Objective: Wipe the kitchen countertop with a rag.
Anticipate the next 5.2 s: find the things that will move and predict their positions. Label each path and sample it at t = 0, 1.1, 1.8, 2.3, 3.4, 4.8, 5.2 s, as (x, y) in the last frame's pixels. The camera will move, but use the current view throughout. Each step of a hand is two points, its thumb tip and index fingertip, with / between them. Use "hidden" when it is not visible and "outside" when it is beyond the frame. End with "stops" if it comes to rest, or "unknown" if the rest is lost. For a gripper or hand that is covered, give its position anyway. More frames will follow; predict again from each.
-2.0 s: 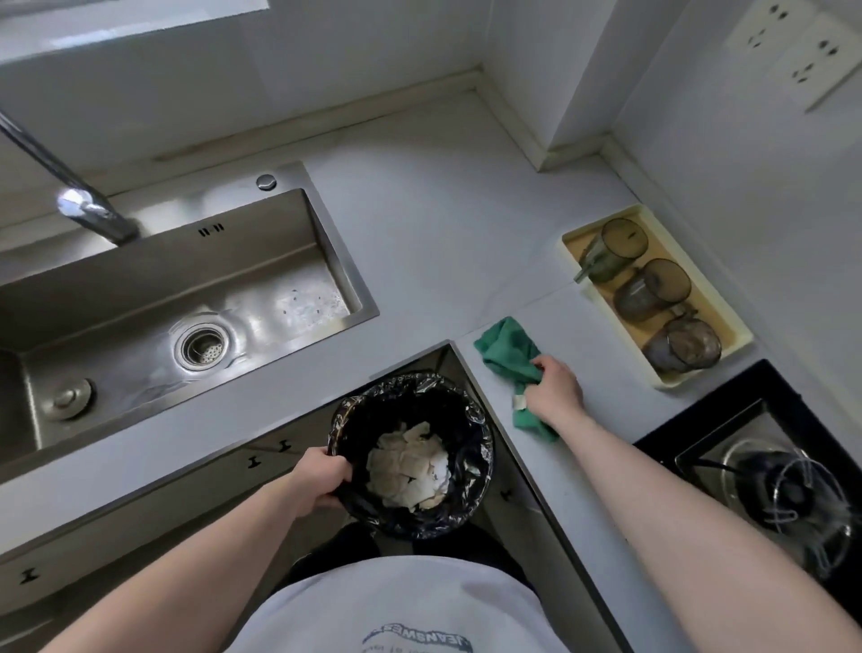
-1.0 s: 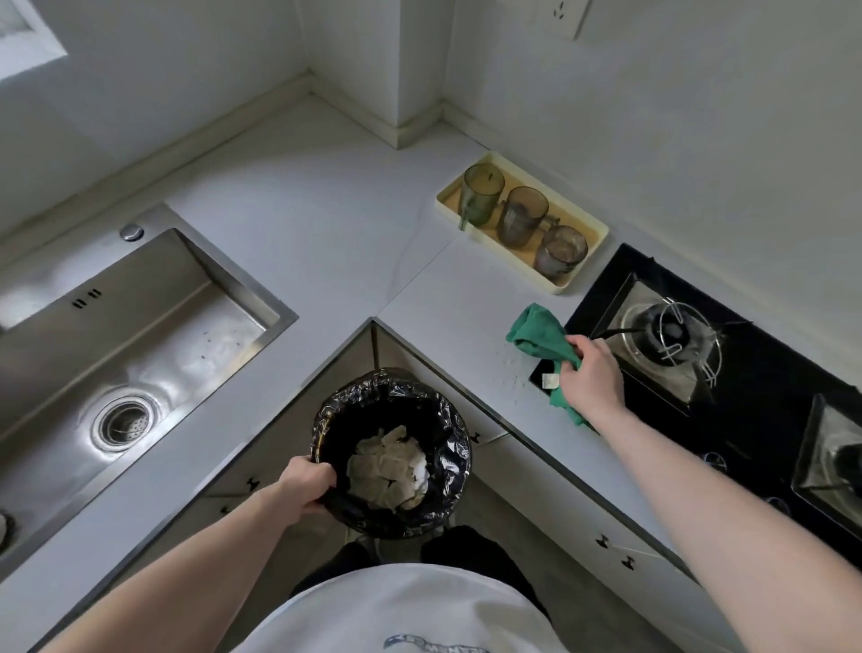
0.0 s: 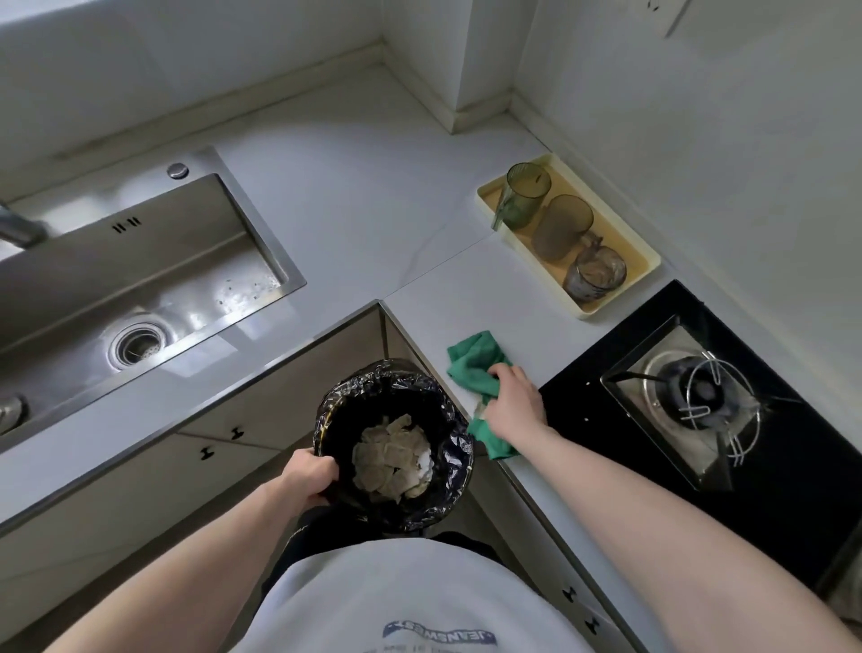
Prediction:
green rag: (481, 384) (505, 393) (509, 373) (490, 419) (505, 420) (465, 442) (469, 419)
right hand: (491, 403)/(489, 372) (509, 413)/(511, 393) (526, 378)/(521, 357) (492, 431)/(496, 411) (511, 433)/(505, 411) (475, 456)/(467, 437) (484, 416)/(474, 391)

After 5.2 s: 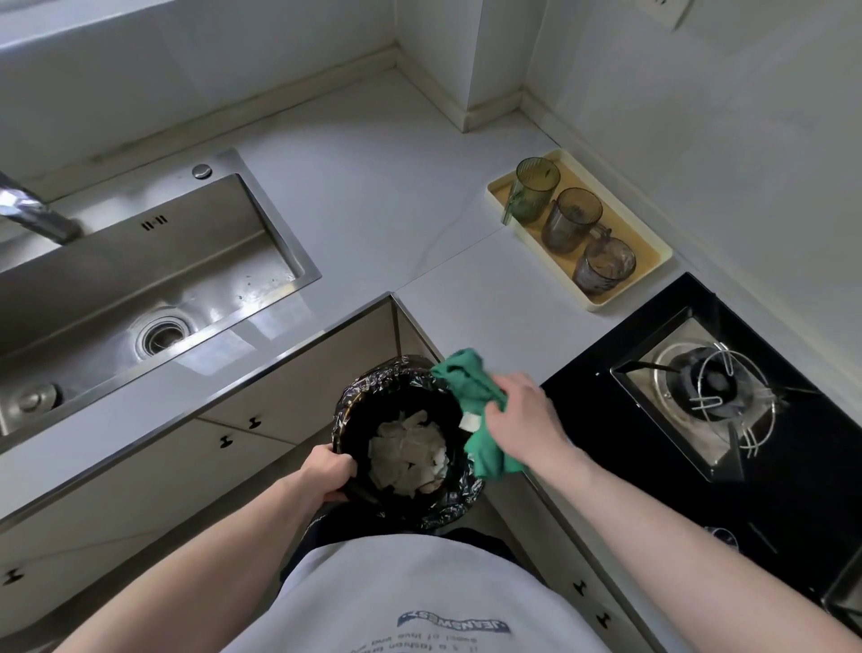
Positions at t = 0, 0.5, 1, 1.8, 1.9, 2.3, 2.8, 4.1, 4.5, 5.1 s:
green rag: (478, 404) (531, 410) (450, 464) (443, 463) (448, 473) (547, 476) (684, 640) outside outside outside
trash bin with black liner: (408, 444) (412, 441) (406, 447) (400, 453) (407, 458) (436, 486) (516, 599) outside outside outside
left hand: (350, 473)/(356, 469) (349, 470)/(356, 465) (349, 474)/(357, 468) (346, 462)/(353, 456) (348, 463)/(356, 459) (369, 485)/(375, 480) (444, 607)/(448, 598) outside outside outside
right hand: (492, 401)/(483, 377) (547, 429)/(536, 392) (466, 462)/(445, 457) (469, 459)/(450, 432) (472, 467)/(457, 440) (566, 513)/(562, 462) outside/(697, 629) outside outside outside

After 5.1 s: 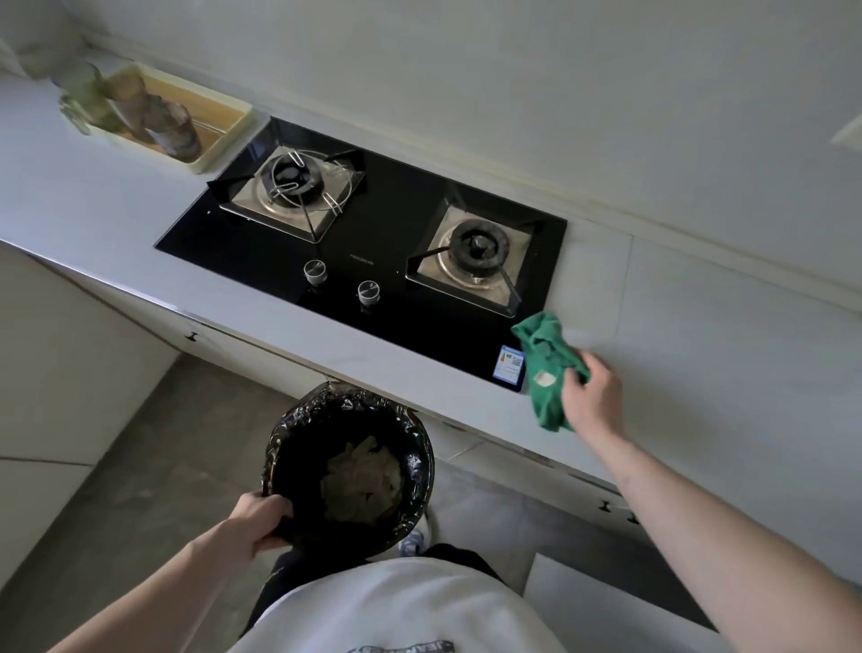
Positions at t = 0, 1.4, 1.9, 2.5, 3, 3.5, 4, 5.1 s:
green rag: (548, 366) (638, 436) (566, 438) (503, 412) (585, 356) (549, 396) (446, 479) (476, 414)
trash bin with black liner: (349, 470) (388, 487) (428, 499) (427, 495) (426, 493) (431, 494) (426, 500) (402, 488)
left hand: (287, 519)/(293, 509) (323, 530)/(329, 525) (362, 526)/(372, 519) (359, 523)/(367, 517) (358, 521)/(364, 512) (361, 523)/(369, 515) (365, 520)/(372, 515) (330, 492)/(343, 485)
right hand: (571, 374)/(567, 354) (651, 469)/(653, 451) (580, 468)/(577, 448) (528, 421)/(524, 404) (600, 373)/(596, 346) (558, 412)/(553, 385) (461, 474)/(449, 467) (489, 434)/(488, 414)

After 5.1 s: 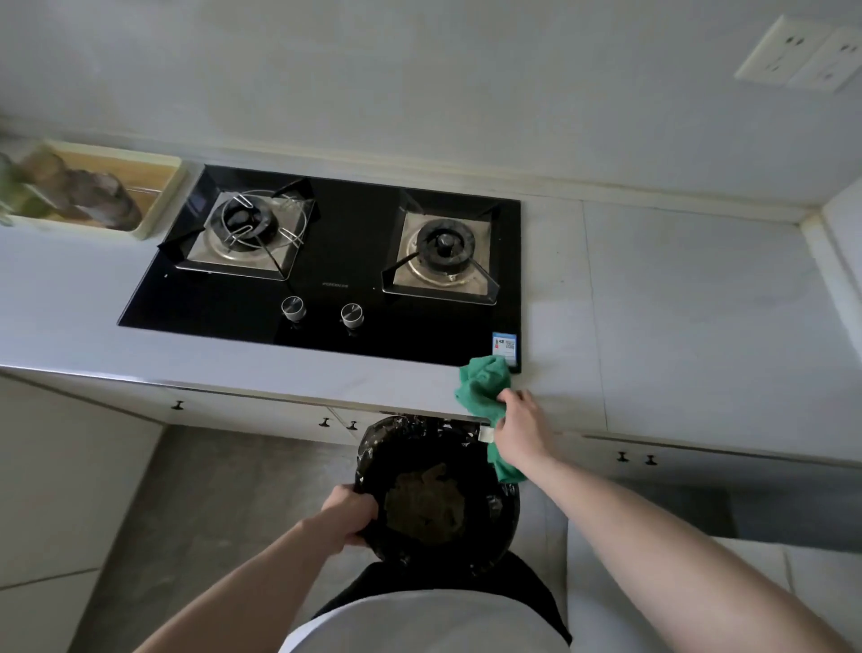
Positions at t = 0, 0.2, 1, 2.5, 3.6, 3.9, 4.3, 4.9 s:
green rag: (488, 404) (455, 455) (521, 332) (448, 346) (376, 281) (346, 287) (353, 279) (383, 316)
trash bin with black liner: (436, 494) (433, 496) (468, 494) (430, 483) (374, 494) (357, 490) (362, 485) (376, 483)
left hand: (368, 518)/(379, 507) (370, 515)/(380, 505) (413, 541)/(419, 532) (370, 534)/(380, 522) (308, 547)/(320, 537) (296, 542)/(305, 533) (298, 540)/(309, 528) (315, 535)/(324, 526)
right hand: (505, 419)/(499, 401) (476, 457)/(458, 440) (549, 337)/(534, 323) (458, 373)/(448, 353) (386, 284)/(382, 272) (357, 286)/(352, 274) (363, 284)/(359, 277) (386, 317)/(385, 312)

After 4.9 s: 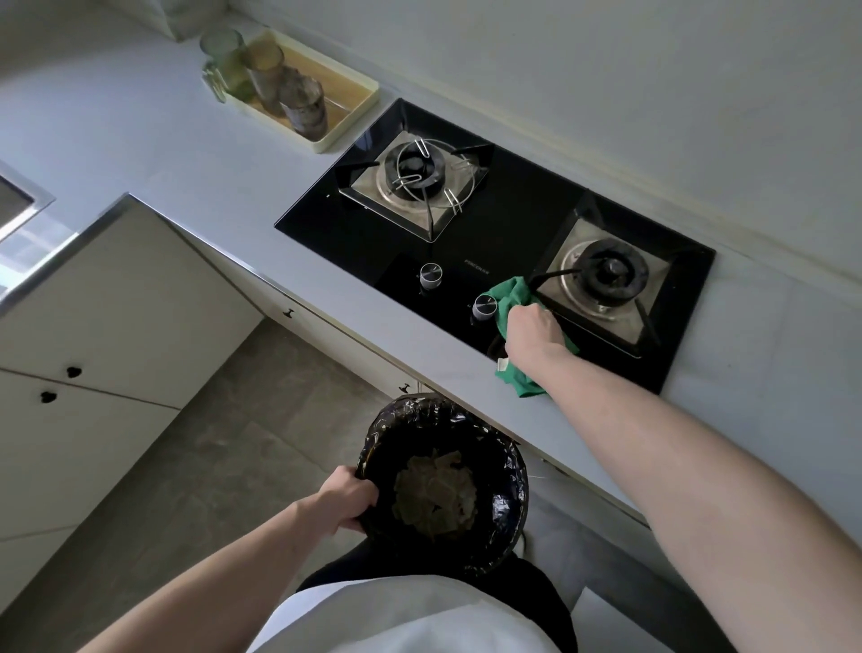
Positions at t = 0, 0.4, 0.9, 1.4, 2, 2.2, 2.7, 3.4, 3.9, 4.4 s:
green rag: (516, 323) (493, 408) (557, 391) (506, 434) (649, 424) (641, 421) (629, 489) (782, 373) (744, 375) (648, 509)
trash bin with black liner: (442, 485) (444, 486) (440, 486) (444, 495) (471, 512) (487, 524) (536, 550) (547, 554) (547, 553) (560, 562)
left hand: (370, 505)/(379, 499) (371, 505)/(383, 500) (367, 500)/(379, 494) (370, 510)/(380, 502) (399, 526)/(407, 518) (415, 538)/(424, 530) (466, 574)/(470, 565) (483, 592)/(487, 587) (485, 595)/(488, 587) (497, 601)/(498, 595)
right hand: (520, 326)/(519, 320) (510, 405)/(497, 396) (567, 389)/(561, 369) (523, 440)/(510, 425) (666, 438)/(660, 417) (644, 447)/(648, 428) (646, 499)/(642, 482) (805, 392)/(803, 374) (765, 398)/(752, 374) (672, 521)/(653, 504)

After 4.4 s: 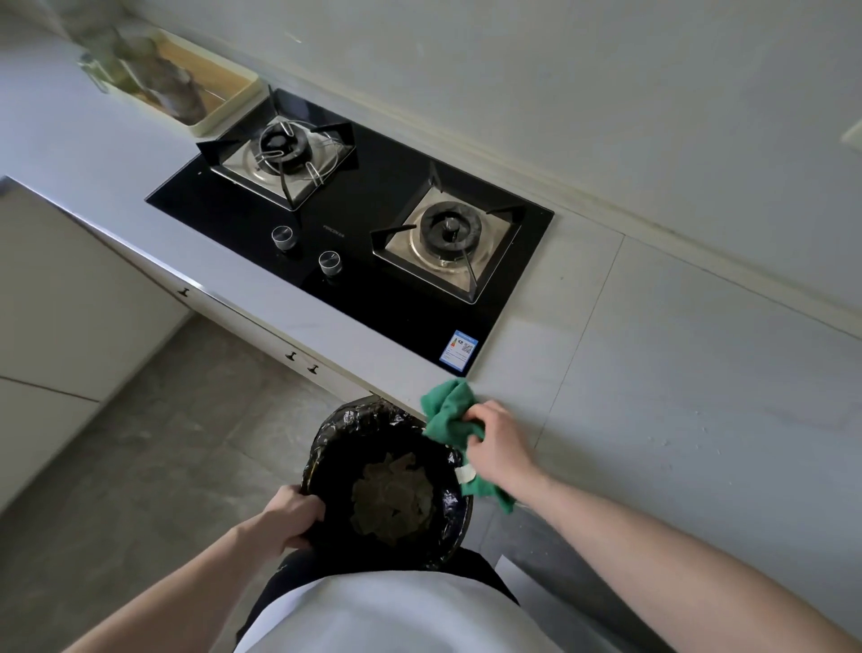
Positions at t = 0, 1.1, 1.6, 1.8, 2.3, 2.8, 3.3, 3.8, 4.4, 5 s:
green rag: (455, 428) (437, 417) (451, 387) (419, 416) (520, 398) (707, 450) (645, 456) (432, 488) (638, 397) (693, 402)
trash bin with black liner: (387, 486) (389, 486) (392, 490) (393, 492) (403, 499) (416, 504) stops
left hand: (316, 520)/(323, 517) (316, 521)/(324, 518) (316, 525)/(326, 521) (317, 526)/(327, 522) (327, 519)/(338, 514) (343, 517)/(352, 514) (352, 522)/(360, 518) (355, 524)/(363, 519) (350, 521)/(356, 519) (348, 518)/(356, 516)
right hand: (474, 436)/(461, 423) (450, 424)/(442, 412) (470, 392)/(463, 381) (438, 423)/(426, 412) (541, 400)/(539, 388) (722, 468)/(723, 450) (645, 469)/(651, 454) (453, 500)/(442, 481) (653, 407)/(655, 393) (682, 425)/(697, 401)

